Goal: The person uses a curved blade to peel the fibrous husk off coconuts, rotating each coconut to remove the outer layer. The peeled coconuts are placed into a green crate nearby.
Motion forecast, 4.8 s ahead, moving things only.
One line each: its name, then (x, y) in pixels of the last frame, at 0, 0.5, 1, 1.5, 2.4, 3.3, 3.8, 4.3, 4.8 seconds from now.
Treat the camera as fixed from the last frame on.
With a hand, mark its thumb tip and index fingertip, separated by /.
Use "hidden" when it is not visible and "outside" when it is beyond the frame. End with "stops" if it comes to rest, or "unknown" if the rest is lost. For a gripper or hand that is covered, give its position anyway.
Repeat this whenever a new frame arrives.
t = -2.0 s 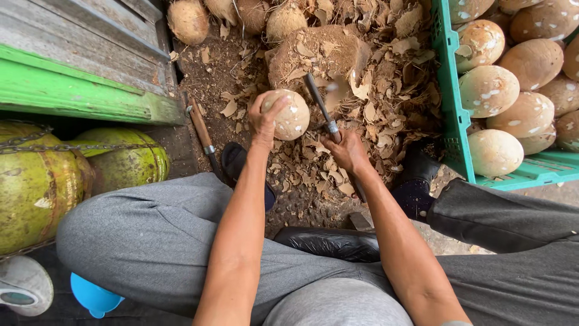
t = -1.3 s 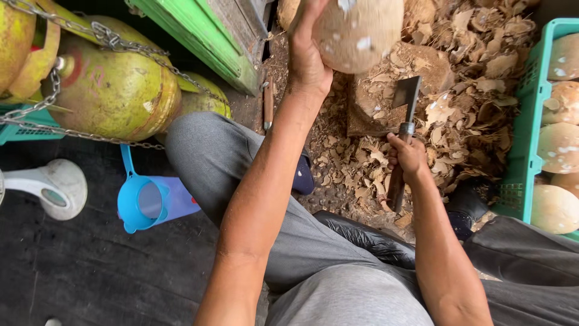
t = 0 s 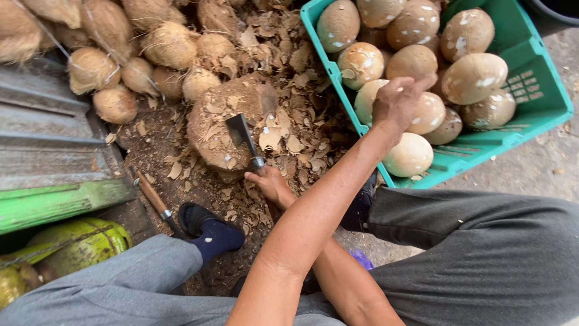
cleaver with dark wooden handle: (257, 163) (299, 149) (329, 208) (331, 239) (327, 209) (305, 160) (322, 172) (313, 200) (303, 188)
brown fibrous coconut: (167, 81) (167, 81) (167, 81) (215, 21) (180, 166) (205, 167) (234, 171) (250, 169) (250, 168)
thin white string: hidden hidden hidden hidden (178, 111) (204, 135) (252, 137) stops
left hand: (432, 78)/(416, 81) (342, 74)/(338, 77) (230, 54)/(229, 71) outside/(203, 8) (187, 126)/(183, 123) (210, 133)/(217, 142) (262, 139)/(227, 134) (259, 134)/(251, 133) (256, 134)/(249, 133)
right hand: (246, 175)/(256, 179) (291, 172)/(298, 181) (310, 204)/(316, 215) (309, 233)/(313, 240) (313, 210)/(320, 222) (297, 173)/(303, 178) (313, 179)/(318, 183) (294, 197)/(302, 197) (291, 188)/(298, 201)

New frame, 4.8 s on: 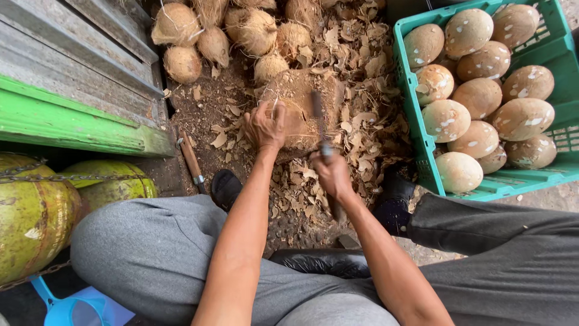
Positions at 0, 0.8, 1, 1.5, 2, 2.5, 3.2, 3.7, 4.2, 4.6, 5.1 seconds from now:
cleaver with dark wooden handle: (326, 149) (335, 151) (340, 151) (356, 133) (334, 140) (349, 138) (344, 149) (344, 149) (344, 149) (344, 149) (349, 147)
brown fibrous coconut: (282, 125) (283, 124) (283, 123) (285, 125) (283, 124) (278, 135) (276, 122) (279, 122) (280, 121) (284, 112) (290, 117)
tuft of coconut husk: hidden hidden (319, 128) (319, 128) (319, 128) (319, 128) (303, 131) (289, 241) hidden hidden hidden
thin white string: (274, 109) (271, 103) (270, 101) (277, 111) (284, 122) (286, 150) (267, 119) (269, 102) (272, 109) (196, 102) (206, 171)
left hand: (277, 106)/(267, 109) (297, 103)/(278, 79) (284, 100)/(269, 101) (279, 99)/(271, 116) (282, 104)/(272, 109) (286, 125)/(266, 114) (292, 120)/(274, 103) (286, 101)/(268, 101) (250, 78)/(267, 79) (68, 29)/(109, 27) (219, 164)/(210, 156)
right hand: (315, 150)/(319, 164) (323, 163)/(333, 169) (328, 161)/(336, 169) (332, 134)/(334, 150) (315, 148)/(317, 152) (334, 148)/(341, 159) (298, 139)/(296, 131) (291, 242)/(303, 240) unknown

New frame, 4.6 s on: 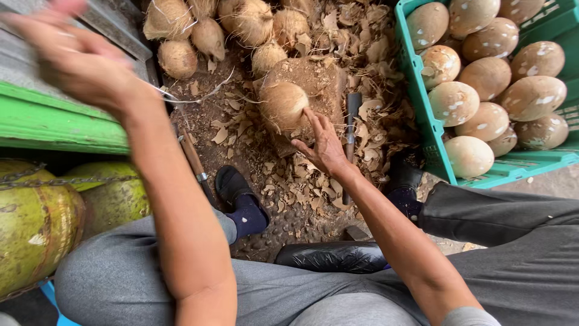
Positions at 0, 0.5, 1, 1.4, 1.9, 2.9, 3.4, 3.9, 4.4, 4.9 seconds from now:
cleaver with dark wooden handle: (350, 139) (352, 142) (354, 141) (370, 120) (332, 148) (338, 134) (343, 133) (326, 141) (339, 137) (336, 139)
brown fibrous coconut: (284, 107) (290, 112) (290, 112) (288, 122) (286, 125) (291, 120) (294, 117) (290, 120) (294, 118) (289, 122)
thin white string: (194, 98) (206, 170) hidden hidden hidden hidden hidden hidden hidden hidden
left hand: (58, 23)/(101, 20) (220, 162)/(210, 154) (302, 133)/(311, 79) (282, 103)/(272, 117) (275, 102)/(273, 112) (277, 94)/(280, 106) (282, 94)/(275, 102) (287, 97)/(285, 107) (288, 97)/(280, 105) (278, 100)/(275, 102)
right hand: (293, 143)/(307, 109) (336, 158)/(348, 147) (344, 170)/(355, 160) (351, 149)/(359, 141) (327, 168)/(335, 166) (325, 151)/(333, 164) (323, 152)/(331, 164) (325, 150)/(327, 164) (326, 149)/(334, 163) (325, 156)/(332, 162)

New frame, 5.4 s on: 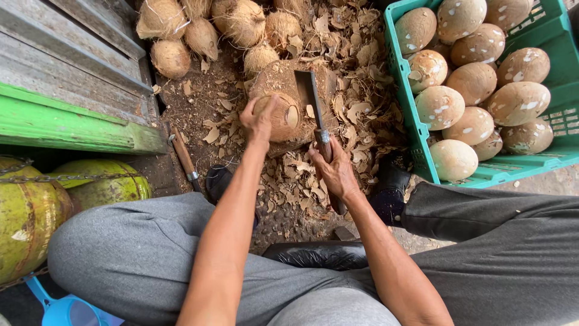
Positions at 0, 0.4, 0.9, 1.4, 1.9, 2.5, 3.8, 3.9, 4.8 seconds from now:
cleaver with dark wooden handle: (322, 137) (329, 129) (342, 128) (318, 138) (319, 142) (327, 132) (316, 133) (320, 132) (327, 135)
left hand: (280, 94)/(267, 95) (264, 92)/(269, 102) (265, 95)/(271, 108) (266, 94)/(272, 107) (268, 93)/(270, 106) (263, 93)/(267, 105) (277, 96)/(278, 104) (278, 97)/(279, 103) (274, 100)/(272, 108)

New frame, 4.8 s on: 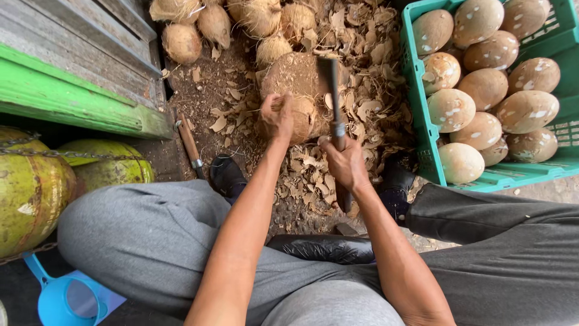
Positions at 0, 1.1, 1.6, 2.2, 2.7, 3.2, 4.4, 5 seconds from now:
cleaver with dark wooden handle: (337, 130) (333, 146) (326, 140) (335, 132) (340, 139) (328, 134) (346, 127) (323, 138)
right hand: (324, 141)/(331, 155) (320, 148)/(324, 159) (316, 147)/(323, 152) (319, 138)/(323, 153) (318, 141)/(320, 156) (316, 144)/(325, 158) (322, 140)/(329, 156) (312, 146)/(322, 160)

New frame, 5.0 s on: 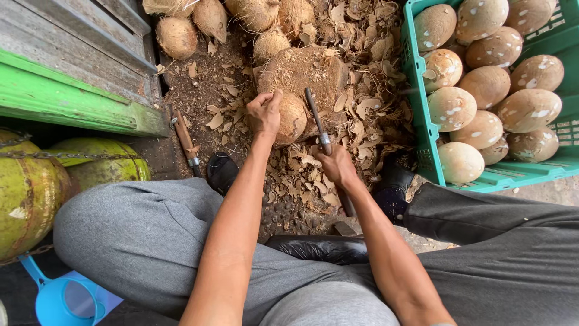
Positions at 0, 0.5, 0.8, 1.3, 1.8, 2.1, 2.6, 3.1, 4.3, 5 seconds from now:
cleaver with dark wooden handle: (324, 139) (324, 141) (343, 125) (333, 141) (332, 136) (326, 140) (329, 145) (326, 138) (324, 136) (330, 141)
left hand: (279, 95)/(277, 105) (283, 100)/(271, 101) (278, 95)/(275, 105) (282, 93)/(278, 106) (293, 94)/(281, 103) (290, 94)/(283, 104) (276, 94)/(270, 104) (293, 103)/(282, 94) (288, 91)/(287, 95) (286, 106)/(273, 92)
right hand: (312, 147)/(322, 161) (317, 153)/(321, 161) (325, 139)/(331, 153) (316, 141)/(324, 158) (316, 144)/(322, 160) (315, 143)/(325, 157) (316, 155)/(327, 168) (317, 148)/(328, 159) (312, 141)/(318, 155) (318, 149)/(325, 151)

